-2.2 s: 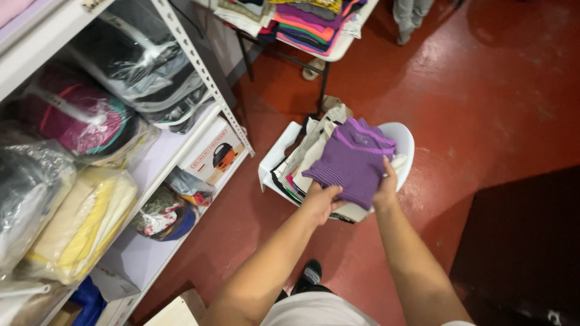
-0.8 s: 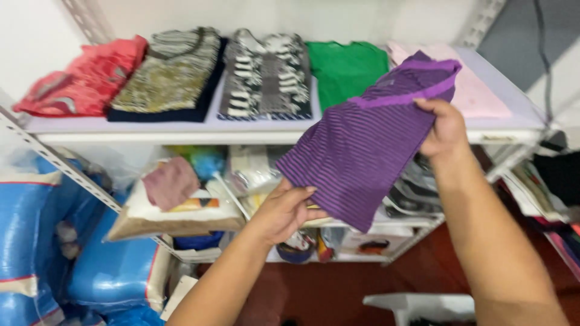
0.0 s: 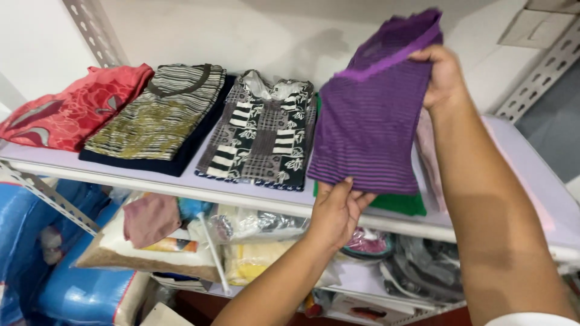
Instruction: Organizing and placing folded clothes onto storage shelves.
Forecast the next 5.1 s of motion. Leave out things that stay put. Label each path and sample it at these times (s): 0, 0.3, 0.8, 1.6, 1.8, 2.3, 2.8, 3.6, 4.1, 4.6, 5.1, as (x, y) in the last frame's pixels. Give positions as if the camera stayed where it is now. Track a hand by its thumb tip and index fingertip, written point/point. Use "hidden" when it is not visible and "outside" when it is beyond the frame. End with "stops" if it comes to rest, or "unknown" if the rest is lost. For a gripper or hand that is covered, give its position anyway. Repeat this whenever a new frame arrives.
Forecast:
purple striped V-neck shirt: (373, 120) (361, 151) (352, 146) (360, 123) stops
left hand: (350, 179)/(344, 156) (360, 180)/(350, 162) (366, 180)/(346, 163) (355, 286)/(361, 271) (361, 308)/(369, 298) outside outside outside outside outside outside
right hand: (419, 51)/(405, 50) (391, 112)/(390, 114) (396, 109)/(403, 91) (453, 255)/(447, 235) outside/(477, 318) outside outside outside outside outside outside

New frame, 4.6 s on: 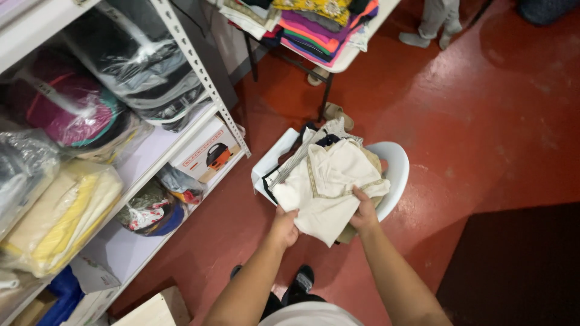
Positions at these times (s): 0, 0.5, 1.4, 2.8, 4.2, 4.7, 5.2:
white blouse with gold trim: (330, 187) (268, 178) outside outside outside stops
folded khaki shorts: (372, 165) (372, 165) (372, 165) (372, 165) (372, 165) (372, 165) (352, 174)
left hand: (297, 208)/(291, 196) (241, 198)/(219, 175) outside (37, 9)/(19, 7) (238, 182)/(248, 175) (318, 213)/(321, 215) (334, 194)/(331, 194)
right hand: (354, 185)/(342, 182) (297, 145)/(280, 143) outside outside (354, 212)/(361, 196) (347, 238)/(351, 208) (361, 220)/(362, 214)

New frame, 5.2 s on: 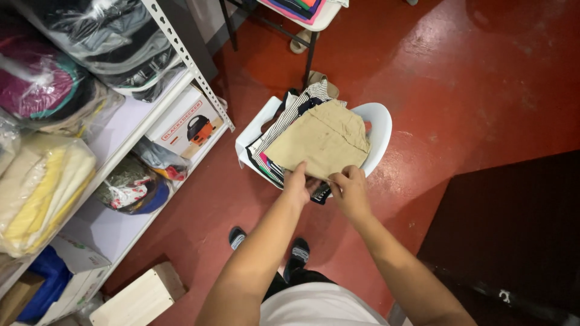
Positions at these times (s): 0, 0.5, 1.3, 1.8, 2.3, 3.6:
folded khaki shorts: (322, 141) (319, 145) (271, 160) (28, 184) outside outside
left hand: (304, 163)/(303, 163) (301, 158)/(297, 147) (226, 185)/(208, 159) outside outside outside
right hand: (329, 186)/(330, 180) (359, 159)/(326, 160) (299, 141)/(299, 124) (51, 144)/(38, 104) outside outside

